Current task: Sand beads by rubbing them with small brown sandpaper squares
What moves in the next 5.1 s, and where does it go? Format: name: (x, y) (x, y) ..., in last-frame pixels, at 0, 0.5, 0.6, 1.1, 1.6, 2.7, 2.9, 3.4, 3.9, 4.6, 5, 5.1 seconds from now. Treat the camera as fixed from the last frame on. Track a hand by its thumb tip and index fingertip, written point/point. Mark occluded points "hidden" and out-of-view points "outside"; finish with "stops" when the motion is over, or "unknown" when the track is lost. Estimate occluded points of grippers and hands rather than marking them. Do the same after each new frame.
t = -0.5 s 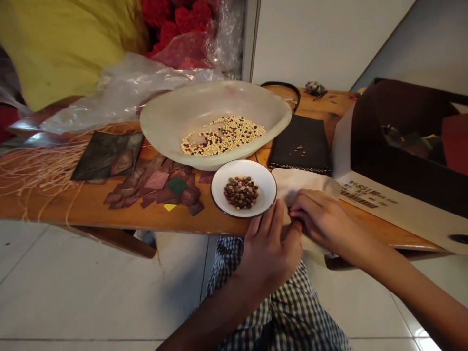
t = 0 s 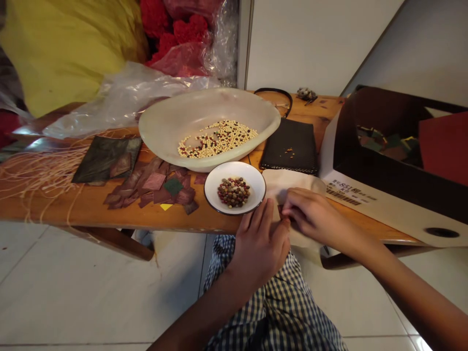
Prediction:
right hand: (290, 209)/(290, 215) (290, 207)/(288, 212) (290, 208)/(288, 214) (291, 207)/(290, 214) (289, 209)/(289, 215) (287, 209)/(286, 215) (290, 209)/(287, 215) (293, 209)/(291, 215) (300, 209)/(298, 215) (307, 208)/(310, 215) (305, 206)/(298, 205) (303, 211)/(296, 209)

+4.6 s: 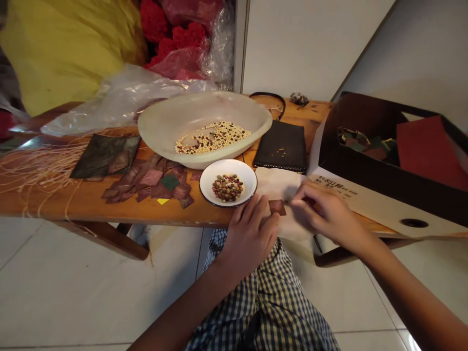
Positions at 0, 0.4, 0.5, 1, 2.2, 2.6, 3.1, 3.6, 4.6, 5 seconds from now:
left hand: (274, 228)/(277, 216) (274, 228)/(277, 216) (274, 228)/(277, 216) (275, 230)/(278, 216) (272, 227)/(275, 207) (272, 222)/(270, 206) (272, 215)/(270, 202) stops
right hand: (294, 201)/(297, 208) (293, 200)/(287, 200) (291, 204)/(285, 203) (299, 205)/(296, 207) (302, 202)/(297, 201) (294, 200)/(291, 201) (283, 208)/(277, 209) (284, 208)/(281, 214) (280, 203)/(280, 207) (277, 201)/(276, 206)

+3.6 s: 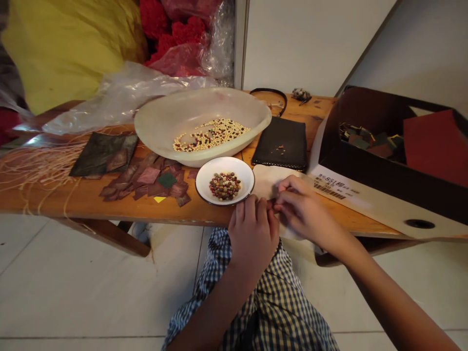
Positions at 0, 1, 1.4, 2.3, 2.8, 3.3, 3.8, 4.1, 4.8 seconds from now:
right hand: (283, 208)/(280, 214) (279, 202)/(279, 207) (275, 201)/(275, 205) (277, 202)/(276, 207) (276, 202)/(275, 207) (279, 199)/(278, 205) (278, 199)/(277, 204) (278, 199)/(278, 204) (284, 205)/(285, 210)

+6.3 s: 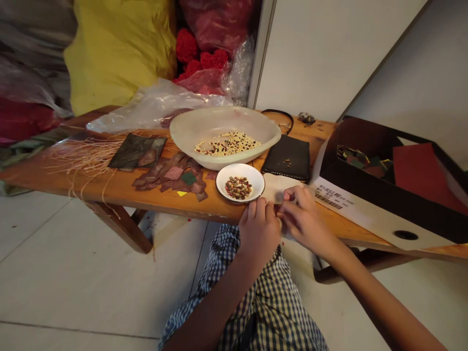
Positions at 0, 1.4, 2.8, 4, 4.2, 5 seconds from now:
left hand: (273, 214)/(273, 206) (273, 215)/(273, 204) (277, 217)/(271, 209) (282, 222)/(273, 214) (282, 225)/(274, 212) (281, 225)/(278, 215)
right hand: (285, 210)/(283, 213) (299, 202)/(298, 205) (245, 178)/(242, 179) (287, 185)/(271, 183) (317, 208)/(303, 206) (303, 217)/(308, 224)

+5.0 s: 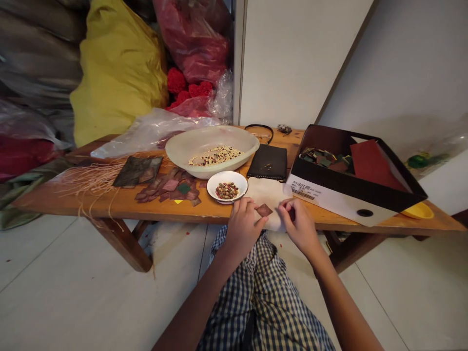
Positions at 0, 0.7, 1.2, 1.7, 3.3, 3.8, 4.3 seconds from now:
small brown sandpaper square: (264, 210) (248, 232) (159, 181) hidden hidden hidden hidden
white paper sheet: (265, 202) (265, 202) (265, 202) (265, 202) (265, 202) (265, 202) (273, 211)
left hand: (265, 218)/(261, 210) (242, 242)/(241, 228) (164, 185)/(159, 178) (130, 194)/(160, 186) unknown
right hand: (282, 209)/(286, 214) (281, 208)/(289, 215) (277, 210)/(289, 215) (279, 209)/(288, 216) (258, 308)/(243, 285) (286, 250)/(291, 257) (288, 249)/(293, 260)

